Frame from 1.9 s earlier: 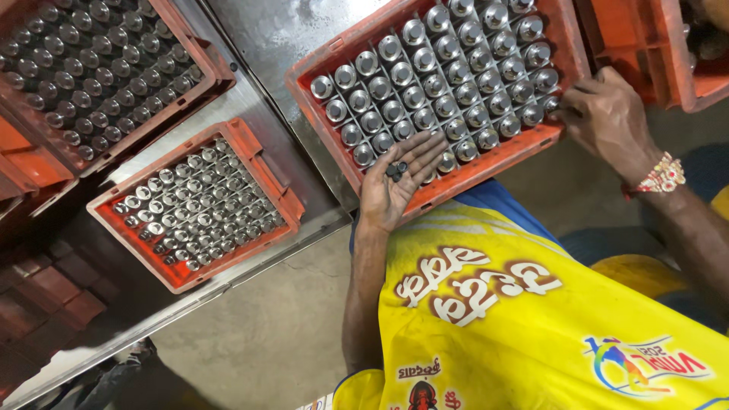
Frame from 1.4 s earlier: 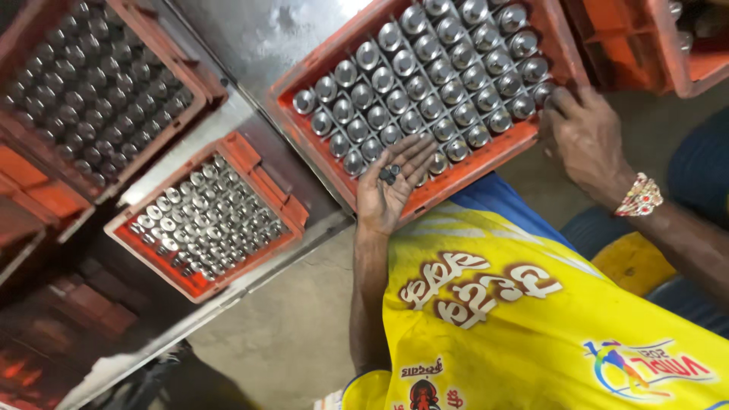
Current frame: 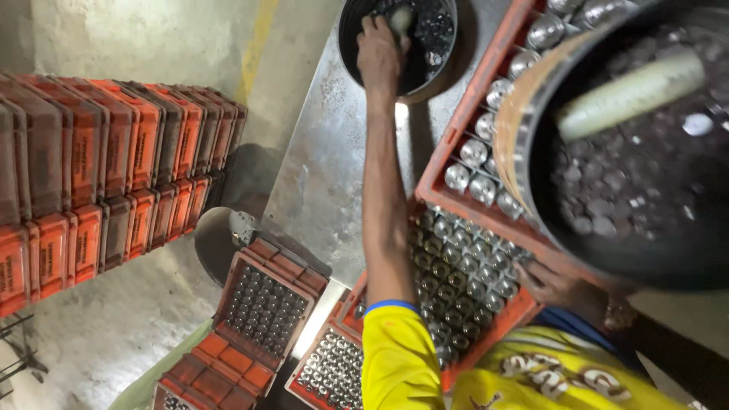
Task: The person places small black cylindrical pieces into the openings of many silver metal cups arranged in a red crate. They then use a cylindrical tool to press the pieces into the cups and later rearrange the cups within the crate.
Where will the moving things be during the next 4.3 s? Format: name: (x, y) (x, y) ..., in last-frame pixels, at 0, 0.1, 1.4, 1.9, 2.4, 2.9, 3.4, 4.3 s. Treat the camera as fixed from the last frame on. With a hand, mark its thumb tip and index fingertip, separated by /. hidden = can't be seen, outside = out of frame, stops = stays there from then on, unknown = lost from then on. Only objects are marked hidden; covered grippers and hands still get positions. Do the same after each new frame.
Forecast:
cream cylindrical pressing tool: (400, 22) (388, 44) (364, 304) (382, 271) (444, 284) (440, 315) (425, 342) (363, 333)
red crate of silver cups: (450, 285) (450, 285) (461, 244) (455, 254) (460, 252) (444, 273) (431, 297) (407, 343)
left hand: (414, 23)/outside (405, 30)/(373, 10) (446, 329)/(430, 318) (391, 313)/(387, 314) (387, 303)/(395, 287) (392, 314)/(394, 293) (385, 331)/(390, 315) (396, 352)/(376, 348)
right hand: (530, 265)/(523, 257) (522, 263)/(526, 261) (374, 301)/(361, 295) (379, 272)/(376, 257) (438, 280)/(440, 266) (432, 309)/(440, 300) (418, 336)/(419, 321) (371, 343)/(362, 331)

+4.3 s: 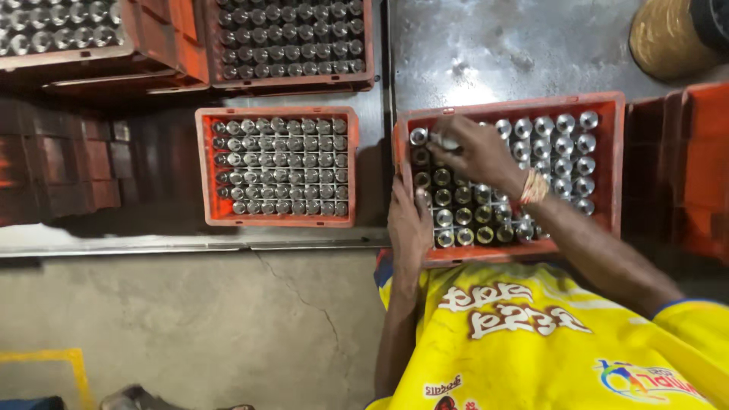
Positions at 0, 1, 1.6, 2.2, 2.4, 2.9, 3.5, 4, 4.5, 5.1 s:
cream cylindrical pressing tool: (445, 141) (532, 135) (645, 132) (617, 131) (617, 152) (571, 159) (549, 157) (494, 150) (439, 165) (500, 176)
left hand: (419, 190)/(398, 171) (421, 186)/(404, 173) (418, 188)/(402, 178) (417, 189)/(401, 179) (416, 189)/(401, 179) (417, 188)/(400, 176) (419, 190)/(404, 173) (425, 182)/(408, 173) (440, 219)/(403, 189) (445, 229)/(404, 192)
right hand: (438, 155)/(444, 139) (519, 139)/(537, 121) (650, 120)/(671, 112) (595, 133)/(614, 122) (607, 141)/(629, 133) (562, 158)/(574, 147) (536, 150)/(544, 142) (472, 147)/(477, 141) (430, 173)/(436, 158) (492, 166)/(506, 149)

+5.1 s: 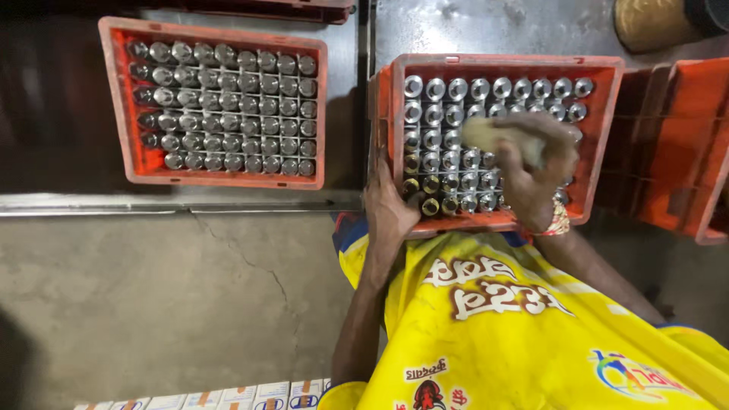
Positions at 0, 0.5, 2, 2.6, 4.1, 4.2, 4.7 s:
cream cylindrical pressing tool: (501, 139) (552, 145) (637, 153) (617, 180) (497, 170) (467, 177) (460, 185)
left hand: (421, 192)/(380, 149) (418, 195)/(376, 153) (410, 202)/(372, 162) (410, 201)/(372, 164) (416, 197)/(381, 163) (413, 198)/(384, 163) (430, 207)/(386, 154)
right hand: (494, 127)/(511, 109) (546, 132)/(541, 126) (624, 134)/(634, 133) (626, 167)/(646, 164) (481, 167)/(493, 151) (457, 187)/(463, 163) (454, 186)/(475, 168)

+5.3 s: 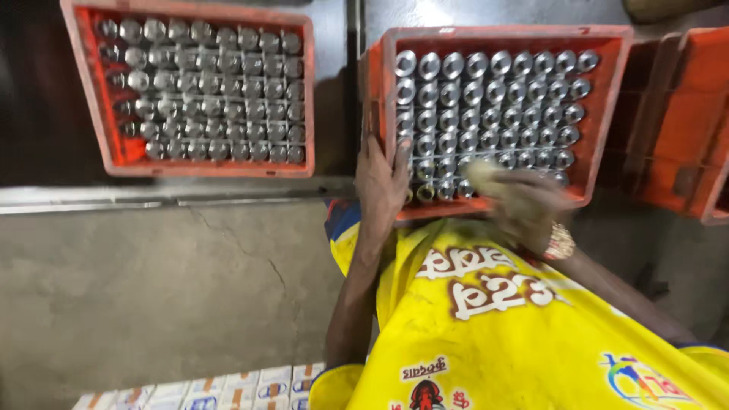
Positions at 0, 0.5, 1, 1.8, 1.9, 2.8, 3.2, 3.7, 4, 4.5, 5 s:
cream cylindrical pressing tool: (497, 184) (523, 191) (536, 179) (633, 181) (582, 175) (579, 202) (550, 210) (532, 227) (507, 224) (481, 224) (459, 230)
left hand: (406, 144)/(377, 137) (398, 148)/(374, 141) (392, 152)/(370, 142) (387, 155)/(367, 154) (387, 155)/(366, 152) (388, 154)/(367, 153) (390, 154)/(369, 150) (394, 153)/(372, 143) (398, 150)/(372, 141) (388, 148)/(372, 136) (370, 156)/(375, 151)
right hand: (474, 190)/(484, 168) (507, 192)/(517, 175) (529, 182)/(549, 170) (628, 174)/(646, 172) (576, 167)/(597, 157) (564, 196)/(579, 186) (546, 203)/(561, 191) (515, 223)/(540, 209) (481, 225)/(490, 205) (470, 230)/(472, 211) (444, 233)/(439, 209)

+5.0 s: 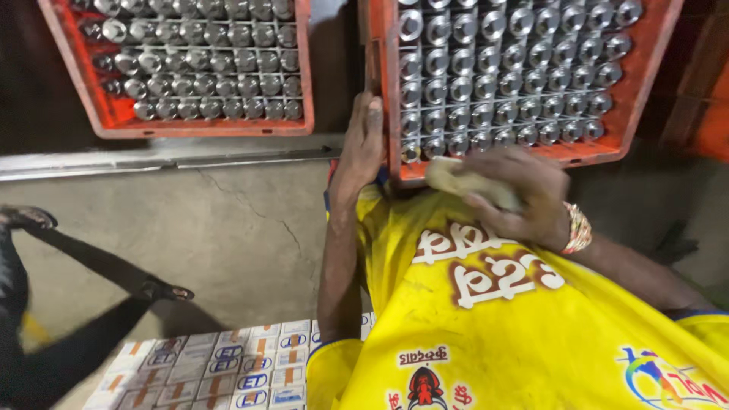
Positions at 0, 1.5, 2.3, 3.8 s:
left hand: (374, 105)/(380, 99) (392, 28)/outside (404, 1)/outside (426, 16)/outside
right hand: (456, 189)/(451, 161) outside (434, 19)/outside outside

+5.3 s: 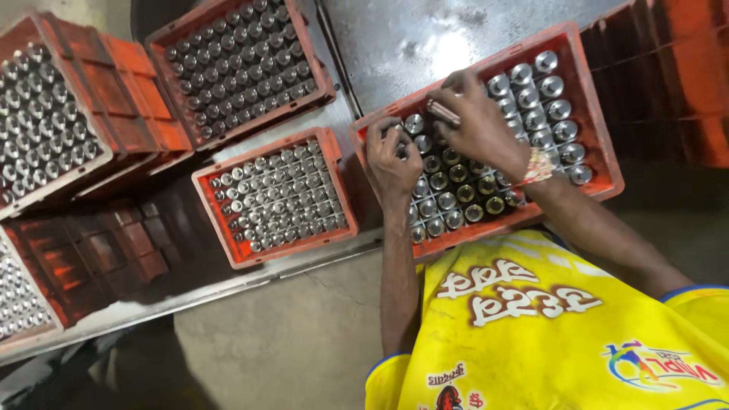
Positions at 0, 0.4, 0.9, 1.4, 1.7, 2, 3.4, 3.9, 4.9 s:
silver metal cup: hidden hidden hidden hidden hidden hidden (541, 78) (526, 85) hidden
left hand: (405, 144)/(405, 143) (428, 129)/(428, 115) (415, 120)/(414, 106) (409, 125)/(411, 102) (441, 115)/(463, 90) (447, 109)/(460, 84) (488, 102)/(490, 71) (506, 90)/(500, 67) (379, 157)/(360, 149)
right hand: (443, 129)/(438, 94) (444, 127)/(445, 100) (457, 125)/(440, 98) (445, 121)/(435, 107) (474, 110)/(489, 82) (459, 106)/(475, 78) (527, 85)/(544, 56) (513, 87)/(517, 58) (531, 89)/(556, 59)

